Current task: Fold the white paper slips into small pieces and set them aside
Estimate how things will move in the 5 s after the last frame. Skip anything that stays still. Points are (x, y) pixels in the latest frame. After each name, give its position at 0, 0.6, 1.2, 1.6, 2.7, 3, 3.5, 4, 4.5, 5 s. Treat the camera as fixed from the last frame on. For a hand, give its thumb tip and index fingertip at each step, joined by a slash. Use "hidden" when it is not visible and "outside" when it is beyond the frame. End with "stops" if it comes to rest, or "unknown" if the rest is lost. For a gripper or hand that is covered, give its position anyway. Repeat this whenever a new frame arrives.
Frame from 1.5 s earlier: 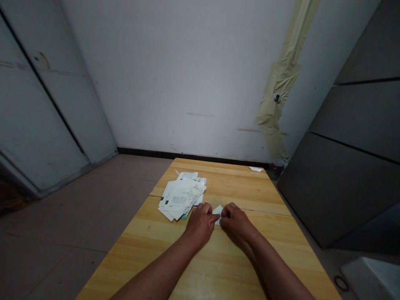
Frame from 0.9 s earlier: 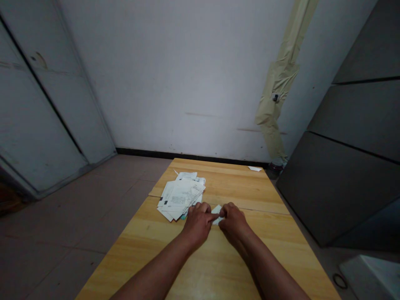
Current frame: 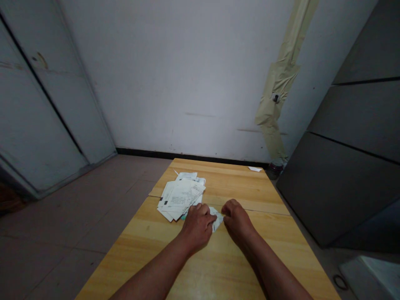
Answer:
left hand: (209, 223)/(217, 223) (214, 225)/(214, 224) (214, 226)/(213, 223) (215, 222)/(213, 223) (209, 217)/(212, 217) (208, 218)/(215, 215) (211, 219)/(214, 222) (215, 221)/(215, 223) (212, 223)/(209, 229) (208, 222)/(207, 231)
right hand: (230, 219)/(224, 215) (227, 224)/(221, 219) (229, 226)/(222, 224) (228, 227)/(221, 224) (225, 216)/(224, 220) (225, 216)/(225, 218) (229, 217)/(227, 216) (227, 214)/(222, 210) (225, 219)/(219, 216) (217, 219)/(217, 215)

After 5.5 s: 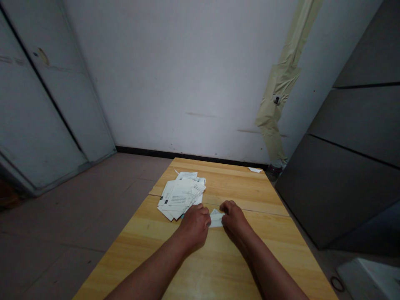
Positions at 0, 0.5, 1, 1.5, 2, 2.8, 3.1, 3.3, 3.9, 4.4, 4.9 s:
folded white paper slip: (216, 218) (215, 218) (215, 220) (213, 212) (216, 207) (212, 214) stops
left hand: (206, 223)/(207, 230) (210, 216)/(213, 210) (208, 219)/(213, 216) (211, 211)/(204, 208) (208, 214)/(215, 204) (202, 216)/(209, 220) (207, 219)/(207, 223) (206, 216)/(207, 222) (206, 212)/(205, 217) (206, 212)/(205, 215) (207, 213)/(210, 214)
right hand: (228, 220)/(221, 212) (225, 219)/(215, 214) (224, 221)/(217, 218) (214, 211)/(217, 205) (221, 211)/(221, 215) (221, 219)/(218, 222) (221, 219)/(218, 223) (221, 218)/(217, 222) (223, 211)/(223, 216) stops

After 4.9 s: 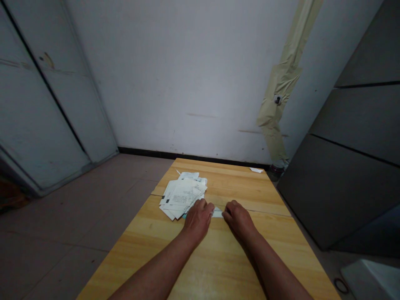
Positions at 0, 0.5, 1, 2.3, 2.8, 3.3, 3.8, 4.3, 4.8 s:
left hand: (209, 213)/(212, 214) (214, 217)/(212, 221) (215, 219)/(216, 222) (212, 215)/(217, 217) (215, 219)/(216, 224) (208, 218)/(209, 225) (208, 219)/(211, 225) (210, 216)/(214, 219) (208, 213)/(217, 209)
right hand: (227, 213)/(226, 216) (233, 216)/(230, 214) (226, 215)/(221, 215) (226, 212)/(223, 214) (226, 212)/(223, 214) (218, 216)/(223, 214) (229, 216)/(225, 213) (226, 217)/(218, 211) (222, 216)/(218, 216)

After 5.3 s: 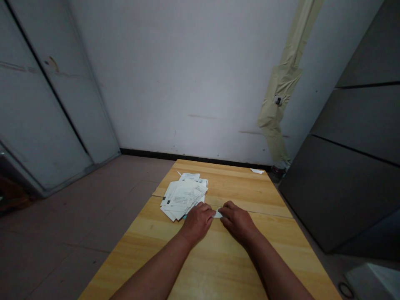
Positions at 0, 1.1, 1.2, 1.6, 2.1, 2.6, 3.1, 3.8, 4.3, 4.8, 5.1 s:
folded white paper slip: (217, 214) (219, 201) (219, 201) (217, 201) (218, 209) stops
right hand: (224, 218)/(218, 215) (223, 206)/(220, 208) (224, 205)/(219, 206) (219, 207)/(215, 211) (217, 214)/(215, 207) (218, 213)/(216, 207) (219, 211)/(218, 208) (219, 211)/(219, 208) (220, 211)/(218, 210) stops

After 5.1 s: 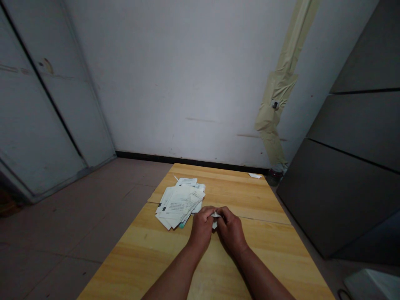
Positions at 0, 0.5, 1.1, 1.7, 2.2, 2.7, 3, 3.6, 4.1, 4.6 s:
left hand: (211, 218)/(221, 211) (213, 216)/(218, 208) (214, 216)/(217, 209) (213, 212)/(211, 202) (216, 216)/(214, 200) (216, 214)/(216, 212) (214, 213)/(214, 215) (215, 212)/(215, 210) (214, 217)/(217, 218) (213, 219)/(214, 221)

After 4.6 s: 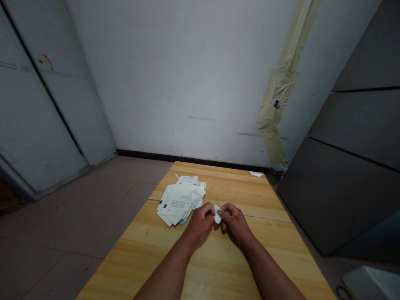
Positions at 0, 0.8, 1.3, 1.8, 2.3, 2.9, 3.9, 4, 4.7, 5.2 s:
left hand: (214, 217)/(215, 218) (214, 217)/(212, 218) (214, 216)/(212, 199) (216, 214)/(210, 193) (214, 211)/(215, 205) (218, 214)/(215, 206) (217, 210)/(215, 203) (218, 211)/(215, 203) (216, 214)/(215, 203) (216, 215)/(216, 217)
right hand: (218, 211)/(222, 214) (216, 221)/(218, 214) (218, 219)/(220, 207) (217, 217)/(221, 210) (225, 216)/(221, 217) unknown

